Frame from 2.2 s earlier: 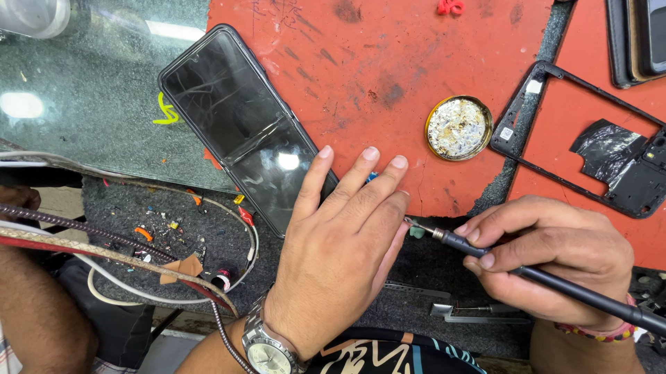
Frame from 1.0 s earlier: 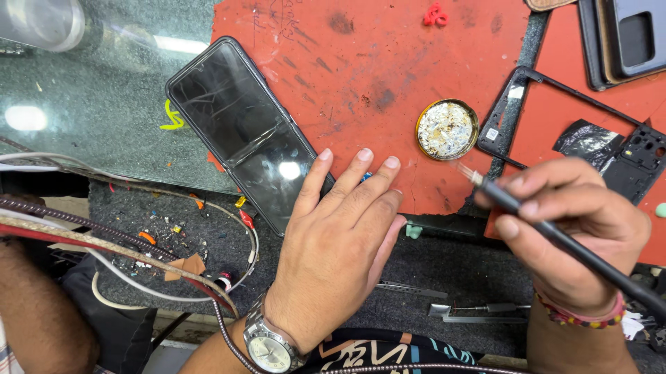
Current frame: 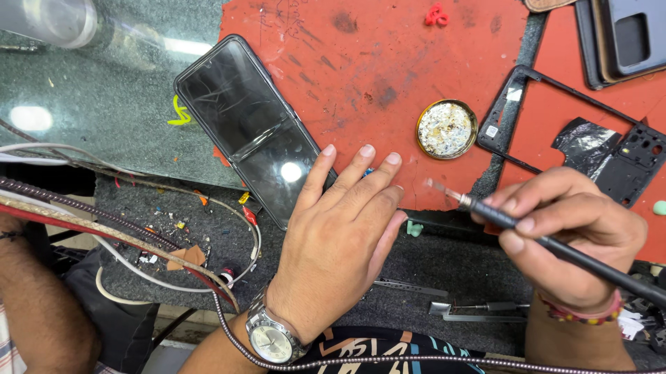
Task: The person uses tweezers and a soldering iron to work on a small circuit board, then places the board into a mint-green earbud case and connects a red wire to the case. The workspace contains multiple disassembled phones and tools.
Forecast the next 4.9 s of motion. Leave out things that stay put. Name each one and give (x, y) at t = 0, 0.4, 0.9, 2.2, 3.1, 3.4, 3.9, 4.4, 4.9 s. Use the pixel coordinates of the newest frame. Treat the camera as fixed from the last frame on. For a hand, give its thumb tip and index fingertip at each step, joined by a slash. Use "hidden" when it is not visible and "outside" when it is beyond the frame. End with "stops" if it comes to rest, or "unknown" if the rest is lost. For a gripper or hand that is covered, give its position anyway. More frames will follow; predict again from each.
black soldering iron: (546, 242) (521, 257) (518, 257) (451, 295) (513, 230) (509, 232) (509, 226) (541, 276) (508, 284)
left hand: (400, 223)/(398, 193) (389, 223)/(395, 190) (387, 221)/(395, 190) (388, 227)/(394, 197) (389, 235)/(395, 204) (389, 235)/(395, 203) (391, 235)/(395, 207) (388, 232)/(394, 202) (387, 223)/(391, 196)
right hand: (499, 227)/(512, 219) (480, 249)/(493, 242) (472, 249)/(485, 241) (438, 301)/(432, 285) (479, 204)/(496, 209) (478, 210)/(491, 208) (481, 202)/(494, 197) (498, 245)/(511, 241) (470, 272)/(482, 268)

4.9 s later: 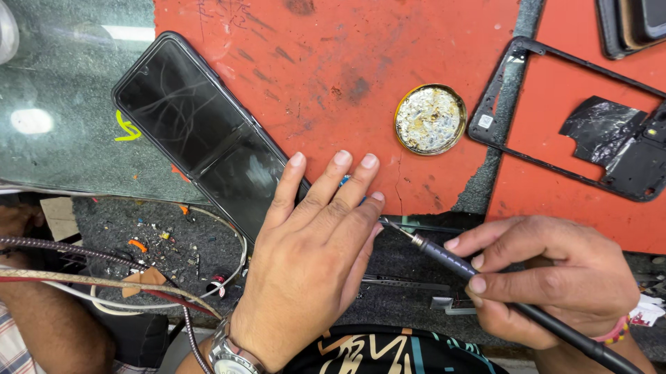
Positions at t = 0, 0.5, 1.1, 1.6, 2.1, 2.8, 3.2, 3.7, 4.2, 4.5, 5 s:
black soldering iron: (510, 298) (505, 299) (505, 299) (503, 300) (504, 296) (510, 238) (511, 243) (511, 247) (559, 238) (577, 243) (548, 307)
small blue circuit board: (350, 187) (350, 187) (350, 189) (350, 190) (350, 190) (347, 193) (348, 197) (351, 199) stops
left hand: (373, 232)/(375, 202) (372, 233)/(374, 202) (372, 236)/(374, 204) (373, 236)/(375, 205) (373, 237)/(375, 206) (372, 242)/(374, 211) (372, 246)/(376, 213) stops
right hand: (468, 282)/(481, 280) (464, 287)/(479, 282) (463, 289)/(475, 279) (463, 284)/(473, 279) (471, 281)/(478, 273) (465, 217)/(485, 205) (468, 224)/(484, 212) (469, 228)/(483, 217) (529, 221)/(538, 217) (571, 231)/(570, 228) (508, 291)/(527, 289)

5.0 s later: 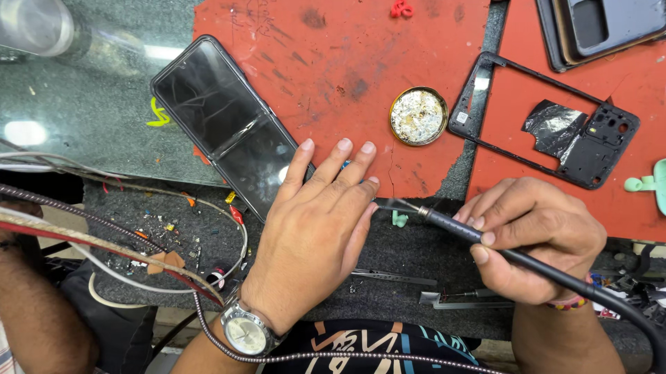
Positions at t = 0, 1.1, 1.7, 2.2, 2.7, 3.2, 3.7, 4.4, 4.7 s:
black soldering iron: (510, 252) (498, 246) (492, 241) (489, 240) stops
right hand: (478, 243)/(494, 241) (469, 233)/(490, 231) (459, 226)/(484, 226) (455, 226)/(478, 225) stops

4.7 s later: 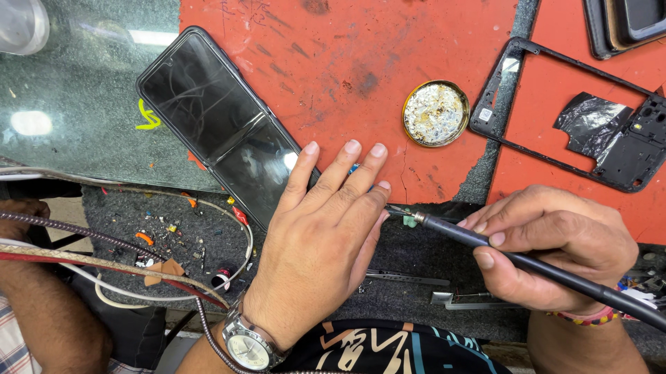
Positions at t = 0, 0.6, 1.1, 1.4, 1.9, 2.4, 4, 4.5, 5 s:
black soldering iron: (520, 259) (525, 261) (548, 275) (549, 298) outside outside hidden hidden hidden
small blue circuit board: (358, 175) (358, 177) (361, 199) stops
right hand: (479, 241)/(506, 240) (488, 241)/(512, 244) (515, 247)/(536, 245) (511, 267)/(539, 275) outside (488, 322)/(505, 323) (480, 318)/(489, 313) (478, 317)/(484, 310) (477, 337)/(481, 331)

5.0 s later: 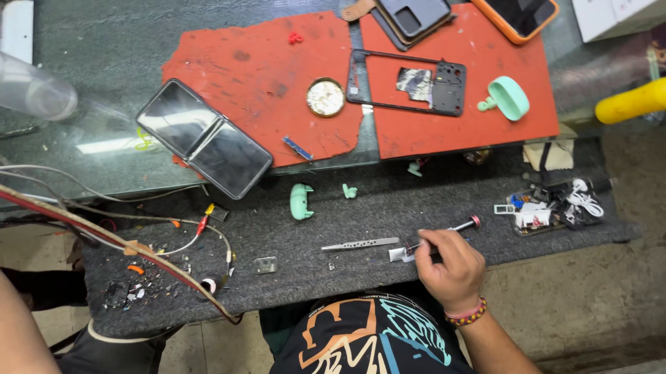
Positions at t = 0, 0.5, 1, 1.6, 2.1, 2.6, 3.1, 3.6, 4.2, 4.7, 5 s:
small blue circuit board: (298, 149) (298, 149) (298, 149) (298, 149) (298, 149) (319, 162) (388, 274) (386, 277) (397, 284) (398, 299) (381, 315)
mint-green earbud case insert: (301, 202) (301, 202) (301, 202) (301, 202) (301, 197) (311, 217) (346, 266) (362, 284) (364, 287) (370, 306) (375, 315)
right hand: (425, 240)/(424, 231) (423, 247)/(422, 238) (409, 284)/(405, 277) outside (321, 189)/(319, 174) (324, 177)/(320, 152) (398, 270)/(393, 257) (402, 278)/(389, 274) (401, 291)/(398, 279) (398, 304)/(400, 290) (386, 316)/(387, 305)

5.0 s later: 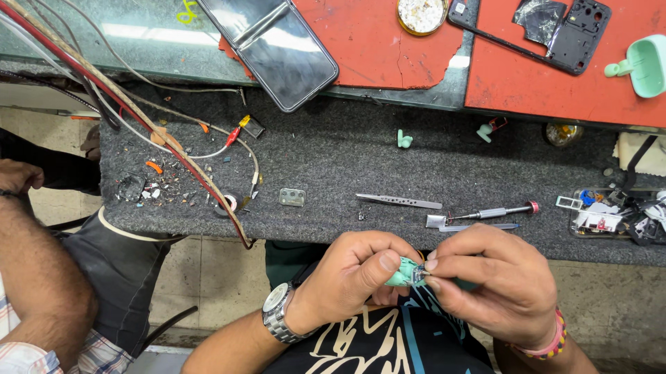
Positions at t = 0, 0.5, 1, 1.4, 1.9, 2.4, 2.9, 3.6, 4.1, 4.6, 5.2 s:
small blue circuit board: (418, 274) (416, 269) (415, 274) (415, 277) (417, 277) (413, 273) (412, 267) (413, 272) (406, 260) (405, 266) (411, 286)
mint-green earbud case insert: (401, 272) (401, 275) (401, 279) (402, 281) (405, 282) (402, 278) (402, 272) (405, 280) (402, 279) (404, 280) (403, 288)
left hand: (394, 253)/(417, 271) (398, 257)/(412, 275) (401, 263)/(413, 276) (402, 266)/(413, 278) (403, 264)/(412, 280) (400, 258)/(412, 276) (395, 255)/(413, 269) (398, 260)/(416, 280) (388, 247)/(405, 278) (390, 252)/(410, 273) (388, 284)/(413, 280)
right hand: (430, 278)/(438, 266) (429, 277)/(434, 263) (429, 280)/(434, 269) (427, 282)/(432, 272) (435, 282)/(439, 271) (431, 278)/(435, 267) (424, 279)/(427, 263) (422, 288)/(421, 271) (417, 276)/(418, 262) (392, 285)/(412, 267) (391, 301)/(413, 292)

